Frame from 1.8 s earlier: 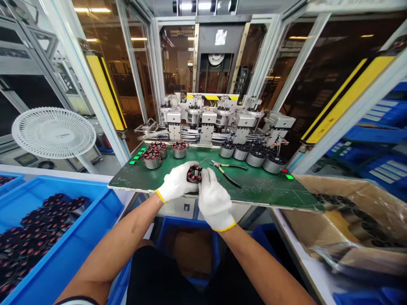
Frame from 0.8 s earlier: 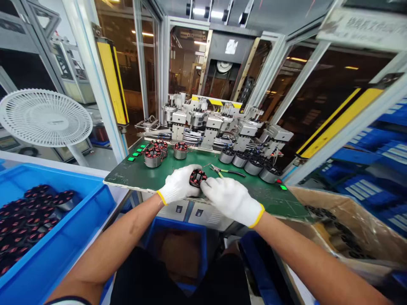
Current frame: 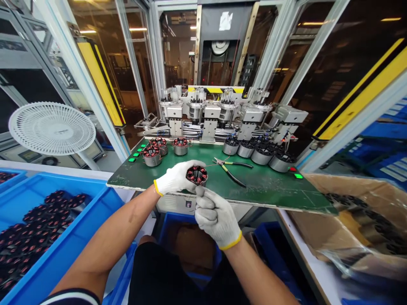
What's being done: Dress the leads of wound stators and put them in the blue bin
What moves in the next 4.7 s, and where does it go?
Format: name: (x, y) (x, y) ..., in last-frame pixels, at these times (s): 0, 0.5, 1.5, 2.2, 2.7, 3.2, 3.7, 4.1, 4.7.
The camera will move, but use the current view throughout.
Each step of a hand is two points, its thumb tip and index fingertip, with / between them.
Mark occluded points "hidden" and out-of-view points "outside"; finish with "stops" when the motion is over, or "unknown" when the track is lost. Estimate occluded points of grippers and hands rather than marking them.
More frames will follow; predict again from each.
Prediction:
left hand: (196, 189)/(204, 166) (193, 189)/(205, 167) (191, 192)/(203, 173) (193, 183)/(196, 172) (193, 175)/(197, 166) (196, 182)/(201, 170) (198, 183)/(203, 173) (200, 182)/(203, 166) (199, 199)/(202, 197)
right hand: (202, 190)/(196, 194) (198, 206)/(192, 214) (207, 184)/(204, 177) (209, 167)/(209, 170) (200, 199)/(195, 186) (195, 192)/(195, 195) (214, 167)/(206, 167) (208, 183)/(202, 174) (209, 180)/(204, 176)

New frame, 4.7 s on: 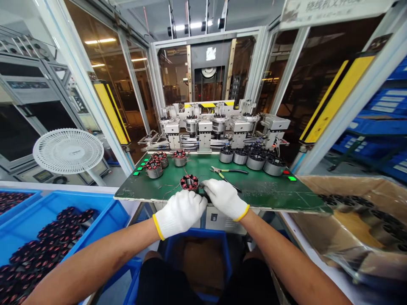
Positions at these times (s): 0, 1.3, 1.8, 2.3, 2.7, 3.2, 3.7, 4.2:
left hand: (197, 205)/(200, 204) (191, 194)/(196, 188) (194, 188)/(196, 185) (192, 192)/(195, 186) (195, 189)/(194, 181) (191, 193)/(190, 174) stops
right hand: (205, 187)/(202, 184) (199, 205)/(199, 204) (203, 196)/(204, 197) (199, 194)/(194, 184) (206, 189)/(207, 189) (196, 193)/(192, 179) (198, 183)/(196, 195) (198, 178)/(199, 194)

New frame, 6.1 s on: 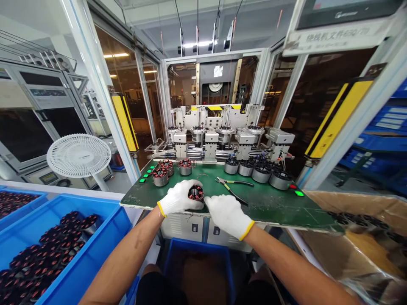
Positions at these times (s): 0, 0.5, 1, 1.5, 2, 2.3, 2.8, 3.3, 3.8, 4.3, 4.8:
left hand: (201, 206)/(201, 188) (198, 202)/(195, 189) (202, 207)/(203, 187) (200, 199)/(205, 187) (198, 203)/(206, 199) (200, 202)/(206, 199) (200, 215)/(206, 216) (214, 188)/(216, 190) (202, 206)/(205, 199) (204, 201)/(206, 197) (205, 203)/(203, 186)
right hand: (215, 206)/(213, 207) (186, 190)/(180, 184) (207, 186)/(200, 188) (207, 194)/(206, 193) (205, 207)/(206, 211) (215, 201)/(205, 190) (214, 199)/(211, 195) (210, 218)/(207, 215) (207, 200)/(208, 197) (207, 211)/(210, 207) (219, 203)/(217, 201)

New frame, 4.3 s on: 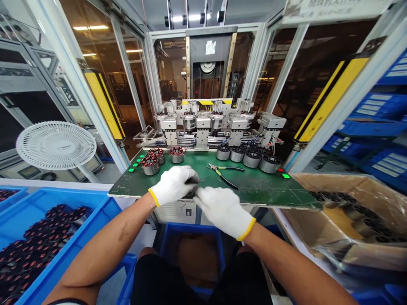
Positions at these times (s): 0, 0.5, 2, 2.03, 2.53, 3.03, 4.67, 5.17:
copper-wound stator: (191, 186) (190, 183) (190, 183) (190, 183) (189, 183) (188, 186) (163, 279) (175, 274)
left hand: (194, 186)/(196, 182) (196, 188)/(193, 172) (193, 191)/(193, 171) (193, 191)/(193, 171) (187, 193)/(196, 174) (185, 187)/(177, 167) (165, 246)/(165, 227) (167, 286)/(170, 254)
right hand: (197, 195)/(201, 192) (210, 187)/(208, 185) (202, 178)/(197, 193) (203, 180)/(197, 193) (194, 193)/(188, 199) (219, 189)/(214, 181) (165, 259)/(156, 230) (185, 264)/(171, 248)

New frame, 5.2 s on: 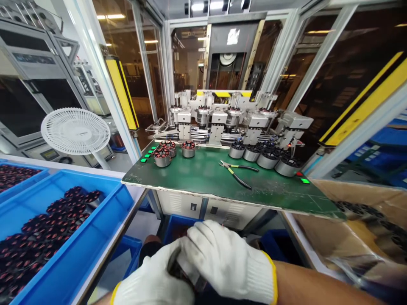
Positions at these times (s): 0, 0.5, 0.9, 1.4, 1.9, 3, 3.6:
copper-wound stator: (186, 267) (190, 259) (180, 252) (177, 259) (178, 265) (170, 270) (172, 279)
green-and-black cutting pliers: (234, 170) (234, 170) (228, 179) (225, 236) hidden (224, 256) (215, 261)
left hand: (177, 276)/(180, 247) (194, 285)/(195, 255) (185, 277)/(186, 240) (185, 274)/(183, 253) (184, 298)/(185, 251) (175, 295)/(175, 246) outside/(173, 255)
right hand: (197, 258)/(184, 242) (212, 214)/(204, 184) (233, 187)/(235, 172) (237, 239)/(222, 219) unknown

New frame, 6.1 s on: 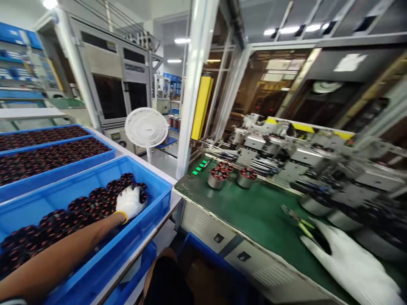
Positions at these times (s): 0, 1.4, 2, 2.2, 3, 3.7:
copper-wound stator: (217, 178) (260, 215) (257, 216) (258, 215) (276, 217) (269, 217)
left hand: (146, 199)/(141, 188) (275, 235)/(269, 224) (273, 229)/(262, 218) (270, 227)/(262, 216) (290, 224)/(291, 223) (290, 226)/(292, 226)

